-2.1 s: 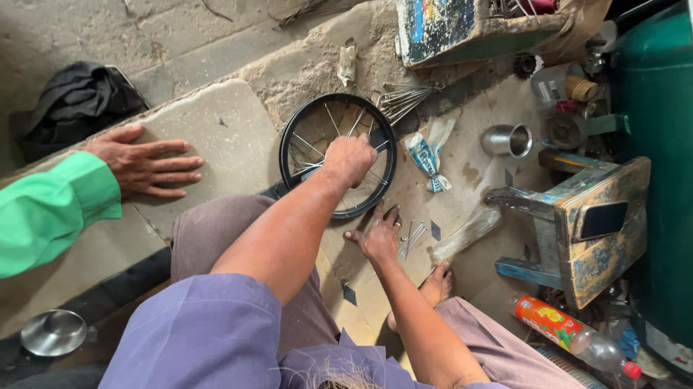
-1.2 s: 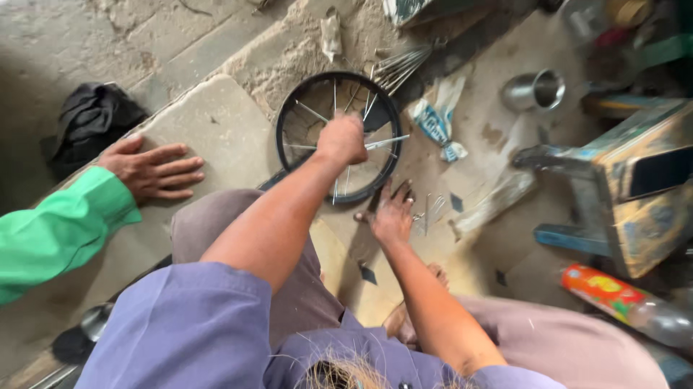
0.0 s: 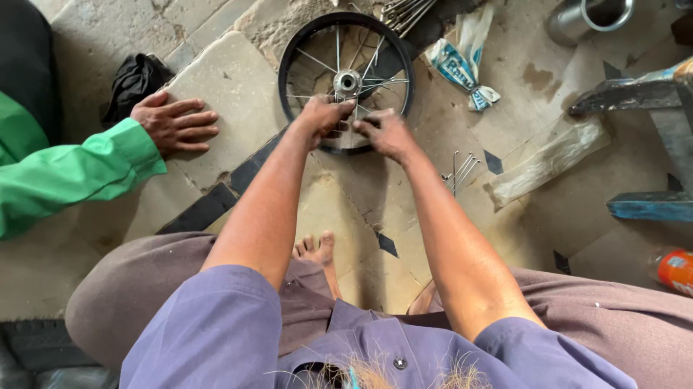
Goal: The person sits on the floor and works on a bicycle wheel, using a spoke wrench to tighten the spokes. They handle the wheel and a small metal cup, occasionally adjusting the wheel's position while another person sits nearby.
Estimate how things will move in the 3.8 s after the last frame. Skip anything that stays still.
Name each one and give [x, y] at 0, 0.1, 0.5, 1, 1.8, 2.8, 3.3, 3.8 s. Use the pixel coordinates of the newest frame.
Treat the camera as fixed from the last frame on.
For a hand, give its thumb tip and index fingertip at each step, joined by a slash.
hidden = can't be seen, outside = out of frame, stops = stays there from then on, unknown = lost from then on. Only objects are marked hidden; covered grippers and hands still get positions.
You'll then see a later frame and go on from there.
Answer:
small black-rimmed spoked bicycle wheel: [345, 82] [350, 85] [358, 92] [353, 88] [352, 90] [361, 85] [364, 96] [376, 85]
left hand: [354, 104]/[348, 109] [344, 110]/[335, 109] [308, 109]/[309, 93] [335, 122]/[331, 111] [358, 123]/[360, 128] [369, 123]/[372, 120] [390, 127]/[391, 115] [405, 113]/[405, 105]
right hand: [361, 122]/[367, 116] [370, 117]/[378, 109] [382, 108]/[384, 92] [381, 104]/[384, 91] [370, 131]/[363, 126] [418, 109]/[446, 93] [418, 119]/[439, 97] [430, 117]/[436, 113]

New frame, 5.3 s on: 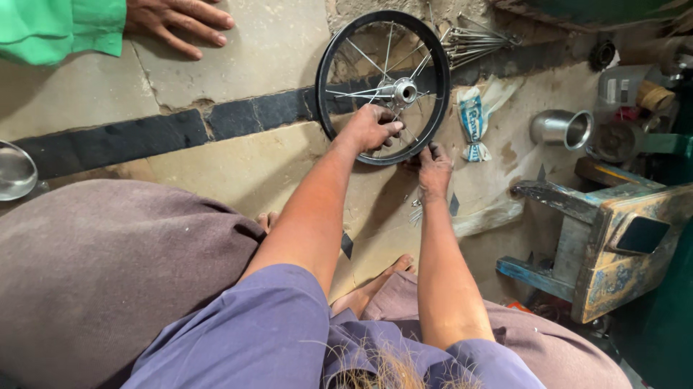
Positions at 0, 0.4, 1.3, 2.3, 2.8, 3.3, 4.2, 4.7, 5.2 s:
right hand: [420, 145]/[419, 145] [421, 145]/[421, 145] [418, 146]/[418, 147] [419, 144]/[420, 141] [400, 191]/[411, 191] [406, 170]/[405, 165] [401, 162]/[403, 156] [397, 161]/[407, 154] [397, 161]/[399, 155]

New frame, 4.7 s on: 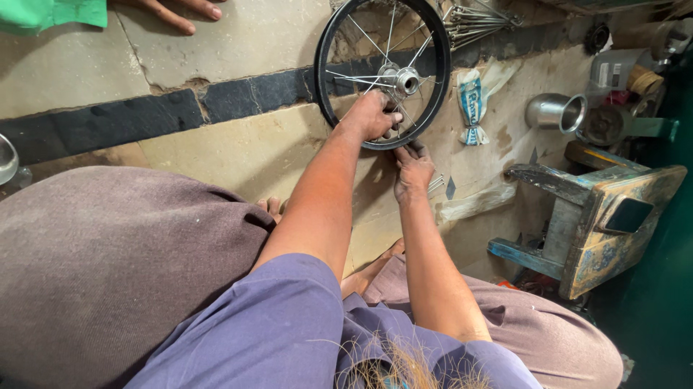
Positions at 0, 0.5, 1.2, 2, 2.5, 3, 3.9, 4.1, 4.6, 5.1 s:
left hand: [399, 118]/[396, 111] [398, 118]/[397, 111] [400, 117]/[398, 111] [398, 121]/[395, 113] [409, 103]/[398, 106] [411, 104]/[398, 105] [414, 102]/[409, 112] [414, 99]/[409, 110] [414, 102]/[404, 105] [388, 124]/[388, 114]
right hand: [397, 145]/[407, 138] [397, 145]/[398, 139] [399, 143]/[400, 138] [400, 145]/[399, 141] [416, 141]/[417, 134] [415, 139]/[414, 134] [421, 135]/[421, 131] [422, 132]/[422, 129] [424, 134]/[430, 124] [404, 173]/[411, 170]

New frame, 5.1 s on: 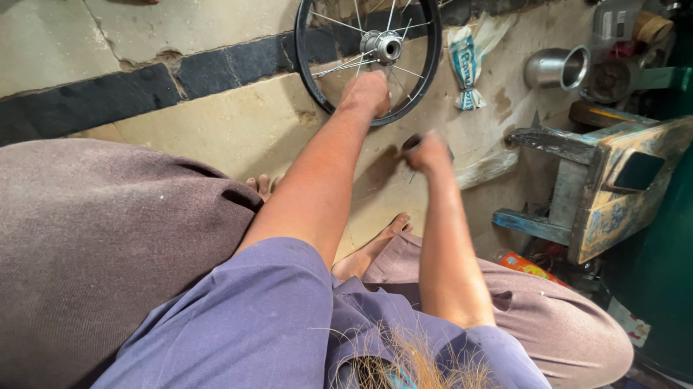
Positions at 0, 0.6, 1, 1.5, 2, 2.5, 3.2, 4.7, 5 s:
left hand: [380, 99]/[380, 88] [374, 98]/[376, 89] [382, 107]/[384, 100] [391, 100]/[390, 95] [402, 96]/[395, 88] [403, 97]/[394, 87] [405, 97]/[390, 84] [410, 93]/[391, 86] [400, 95]/[388, 88]
right hand: [401, 150]/[408, 147] [388, 140]/[385, 134] [407, 123]/[403, 121] [412, 124]/[408, 121] [397, 119]/[400, 116] [397, 121]/[406, 113] [402, 120]/[403, 116] [401, 119]/[402, 117] [416, 118]/[412, 115]

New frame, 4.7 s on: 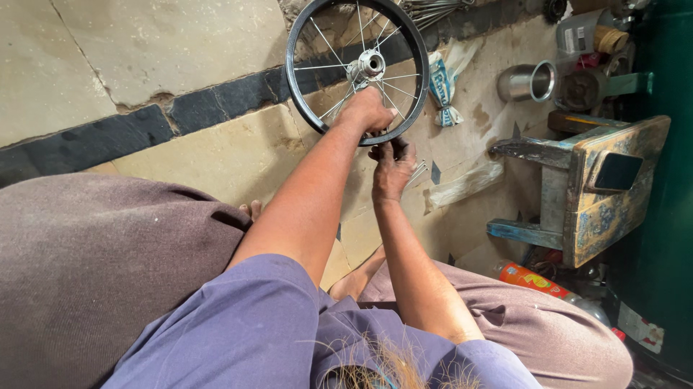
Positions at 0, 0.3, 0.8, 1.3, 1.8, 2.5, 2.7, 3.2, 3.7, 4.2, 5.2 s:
small black-rimmed spoked bicycle wheel: [357, 68] [357, 67] [354, 60] [342, 49] [340, 49] [339, 50] [339, 50] [342, 47] stops
left hand: [395, 113]/[377, 108] [386, 116]/[375, 110] [340, 112]/[341, 101] [361, 81]/[353, 93] [361, 66]/[360, 73] [369, 66]/[363, 74] [368, 68]/[366, 75] [369, 55]/[366, 64] [363, 52]/[364, 63] [369, 49]/[371, 62] [369, 58]/[368, 67]
right hand: [389, 138]/[390, 135] [402, 136]/[399, 133] [387, 122]/[384, 120] [361, 124]/[354, 122] [357, 126]/[350, 119] [362, 124]/[354, 124] [361, 125]/[354, 122] [363, 122]/[360, 124] [366, 124]/[362, 125] [370, 121]/[366, 123] [364, 125]/[361, 123]

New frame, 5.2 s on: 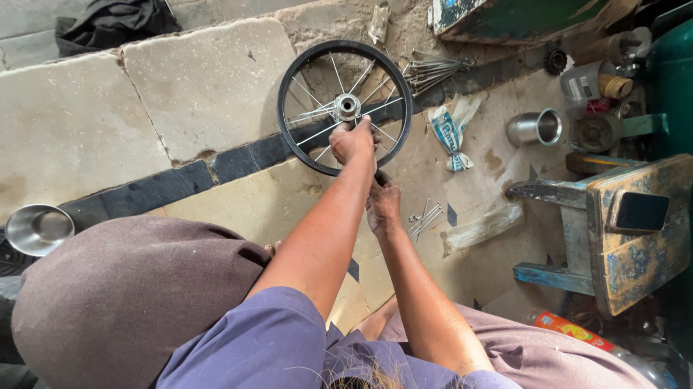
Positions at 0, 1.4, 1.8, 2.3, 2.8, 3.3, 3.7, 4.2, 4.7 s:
small black-rimmed spoked bicycle wheel: [345, 109] [349, 105] [350, 110] [348, 109] [341, 107] [339, 114] [340, 108] [336, 106] [331, 108]
left hand: [367, 116]/[367, 123] [368, 106]/[366, 122] [377, 116]/[383, 122] [382, 122]/[375, 131] [374, 119]/[364, 129] [374, 124]/[365, 133] [377, 128]/[367, 132] [373, 127]/[363, 126] [372, 123]/[370, 126]
right hand: [368, 173]/[366, 172] [375, 169]/[374, 163] [377, 170]/[375, 165] [372, 170]/[369, 169] [361, 176]/[358, 174] [422, 203]/[429, 202] [417, 207]/[421, 205] [391, 161]/[383, 164] [395, 160]/[392, 165]

